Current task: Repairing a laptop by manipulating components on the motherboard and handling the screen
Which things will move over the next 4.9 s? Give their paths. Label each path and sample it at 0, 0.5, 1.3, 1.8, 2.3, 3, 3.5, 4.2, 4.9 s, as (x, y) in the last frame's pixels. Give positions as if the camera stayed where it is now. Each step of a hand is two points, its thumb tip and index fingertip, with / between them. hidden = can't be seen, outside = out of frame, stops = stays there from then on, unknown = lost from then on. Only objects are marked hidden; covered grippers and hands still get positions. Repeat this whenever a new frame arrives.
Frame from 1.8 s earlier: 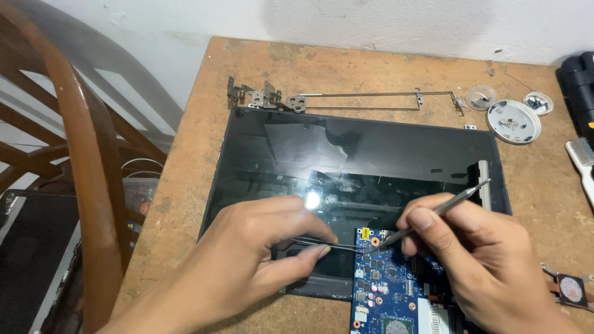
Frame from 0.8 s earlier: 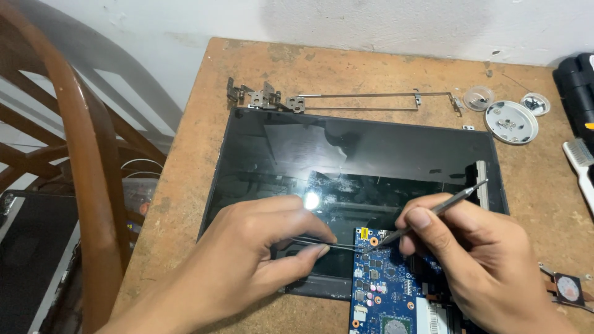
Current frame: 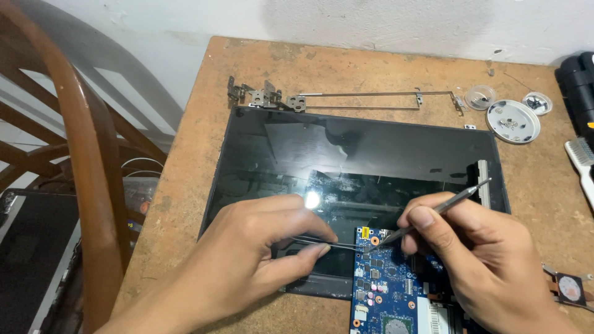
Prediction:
blue laptop motherboard: (408, 297) (408, 297) (408, 297) (408, 297) (408, 297) (434, 327) outside (372, 315) (388, 288)
metal tweezers: (325, 243) (325, 243) (323, 241) (317, 240) (315, 254) (343, 294) (393, 240) (435, 209) (491, 207)
thin metal pry tool: (431, 214) (430, 212) (435, 211) (455, 199) (565, 250) (524, 248) outside outside outside
left hand: (327, 250)/(330, 244) (326, 250)/(332, 244) (325, 250)/(329, 241) (316, 250)/(322, 242) (325, 263)/(316, 255) (328, 315)/outside (381, 253)/(350, 295) (432, 210)/(392, 237) (478, 223)/(443, 216)
right hand: (420, 212)/(403, 229) (418, 212)/(401, 228) (424, 208)/(406, 224) (438, 198)/(416, 210) (516, 232)/(527, 249) (445, 282)/(500, 254) (471, 304)/(582, 301) outside outside

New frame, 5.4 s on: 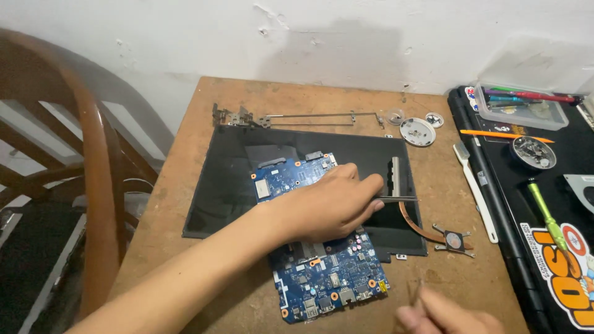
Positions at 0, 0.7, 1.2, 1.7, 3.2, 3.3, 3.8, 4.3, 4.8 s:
blue laptop motherboard: (317, 245) (317, 253) (319, 219) (315, 217) (307, 206) stops
metal tweezers: (388, 199) (390, 212) (306, 205) (301, 263) (321, 263) (321, 264) (321, 260) (315, 255) (314, 250)
thin metal pry tool: (426, 288) (424, 267) (414, 264) (406, 264) (421, 283) (419, 280) (415, 276) (422, 278) (419, 267)
left hand: (380, 206)/(364, 203) (381, 219)/(366, 215) (301, 217)/(297, 211) (301, 269)/(304, 258) (319, 266)/(316, 262) (319, 265)/(316, 262) (317, 262)/(313, 260) (311, 257)/(310, 251) (310, 251)/(309, 247)

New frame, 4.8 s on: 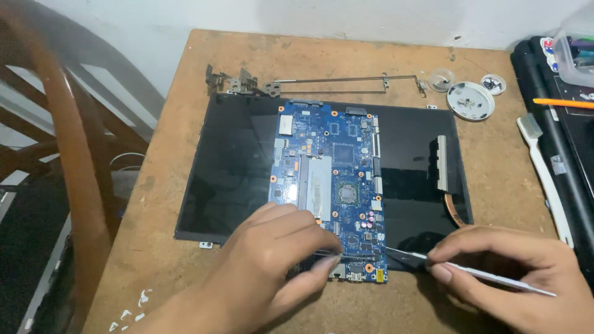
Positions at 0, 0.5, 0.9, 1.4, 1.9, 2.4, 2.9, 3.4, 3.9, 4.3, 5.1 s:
blue laptop motherboard: (328, 187) (328, 187) (328, 187) (328, 187) (328, 187) (328, 187) (328, 187) (332, 200) (361, 240) (378, 250) outside
metal tweezers: (342, 257) (344, 256) (343, 263) (341, 264) (340, 268) (315, 253) (221, 143) (252, 157) (270, 220) (267, 207) (284, 262)
thin metal pry tool: (470, 271) (467, 284) (474, 302) (474, 303) (483, 315) (511, 311) (570, 266) (453, 265) outside outside outside
left hand: (337, 258)/(335, 251) (339, 258)/(339, 252) (336, 267)/(335, 257) (335, 269)/(335, 260) (334, 272)/(335, 262) (319, 262)/(315, 252) (226, 169)/(216, 207) (294, 185)/(269, 199) (312, 272)/(296, 266) (321, 283)/(297, 254) outside/(309, 288)
right hand: (436, 274)/(432, 267) (433, 284)/(428, 277) (435, 283)/(425, 278) (433, 279)/(425, 274) (434, 278)/(426, 273) (475, 244)/(439, 228) (445, 241)/(471, 227) (377, 228)/(405, 212) (427, 271)/(443, 243) (445, 300)/(466, 267) outside

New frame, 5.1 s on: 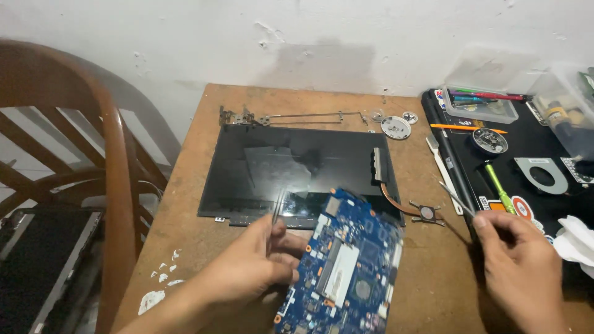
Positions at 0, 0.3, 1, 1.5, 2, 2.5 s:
blue laptop motherboard: (345, 271) (356, 293) (355, 285) stops
metal tweezers: (275, 219) (295, 231) (211, 156) (212, 154) (195, 143) (161, 139)
thin metal pry tool: (464, 206) (467, 211) (448, 202) stops
copper heat pipe heatsink: (390, 199) (390, 199) (389, 197) (411, 186) (415, 169) (415, 169)
left hand: (294, 275)/(292, 237) (294, 281)/(292, 256) (242, 190)/(211, 187) (247, 189)/(211, 188) (240, 163)/(205, 163) (214, 151)/(191, 153)
right hand: (480, 220)/(475, 221) (482, 225)/(491, 223) (430, 227)/(412, 178) (438, 214)/(440, 169) (380, 198)/(398, 186) (386, 179)/(385, 187)

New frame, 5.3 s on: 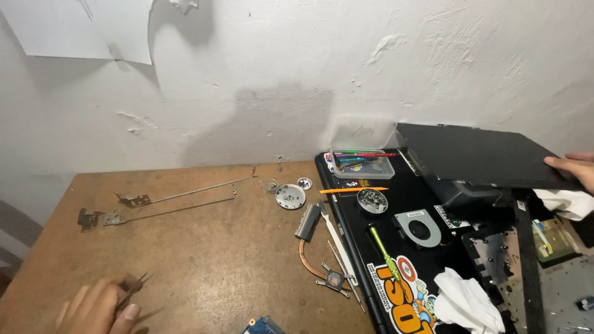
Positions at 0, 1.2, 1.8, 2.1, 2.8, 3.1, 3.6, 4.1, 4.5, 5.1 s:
blue laptop motherboard: (262, 327) (262, 327) (262, 327) (262, 327) (262, 327) outside outside outside outside (244, 327)
metal tweezers: (133, 289) (126, 293) (127, 295) (126, 291) (146, 329) outside (169, 333) (194, 297) (175, 299) (160, 276)
black laptop screen panel: (483, 155) (478, 154) (475, 158) (456, 163) (242, 225) stops
left hand: (137, 303)/(137, 296) (129, 308)/(128, 305) (132, 308)/(132, 301) (132, 304)/(133, 297) outside outside outside (174, 301)/(172, 307) (160, 312)/(176, 296) (148, 287)/(144, 302)
right hand: (548, 161)/(565, 155) (533, 150)/(537, 154) (542, 152)/(546, 158) unknown

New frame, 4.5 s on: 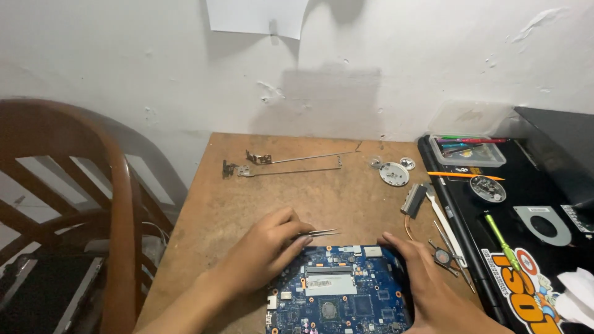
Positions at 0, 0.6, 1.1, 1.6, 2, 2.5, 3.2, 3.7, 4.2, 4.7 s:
blue laptop motherboard: (338, 291) (339, 278) (332, 253) (333, 234) (353, 226) (347, 233) (343, 232) (345, 232) (338, 249) (343, 247)
metal tweezers: (316, 233) (304, 213) (267, 189) (249, 191) (267, 197) (273, 199) (272, 197) (278, 198) (293, 225) (338, 270)
left hand: (308, 240)/(314, 231) (297, 219)/(290, 231) (264, 199)/(266, 216) (248, 204)/(258, 220) (265, 212)/(276, 218) (273, 212)/(280, 228) (272, 210)/(277, 227) (278, 211)/(283, 227) (290, 236)/(278, 250) (323, 274)/(332, 266)
right hand: outside/(384, 231) (373, 320)/(385, 225) (374, 280)/(399, 202) (376, 241)/(376, 228) (395, 208)/(389, 189) (390, 213)/(382, 192) (380, 241)/(381, 196) (382, 241)/(385, 191) (370, 245)/(364, 205) (370, 244)/(366, 217)

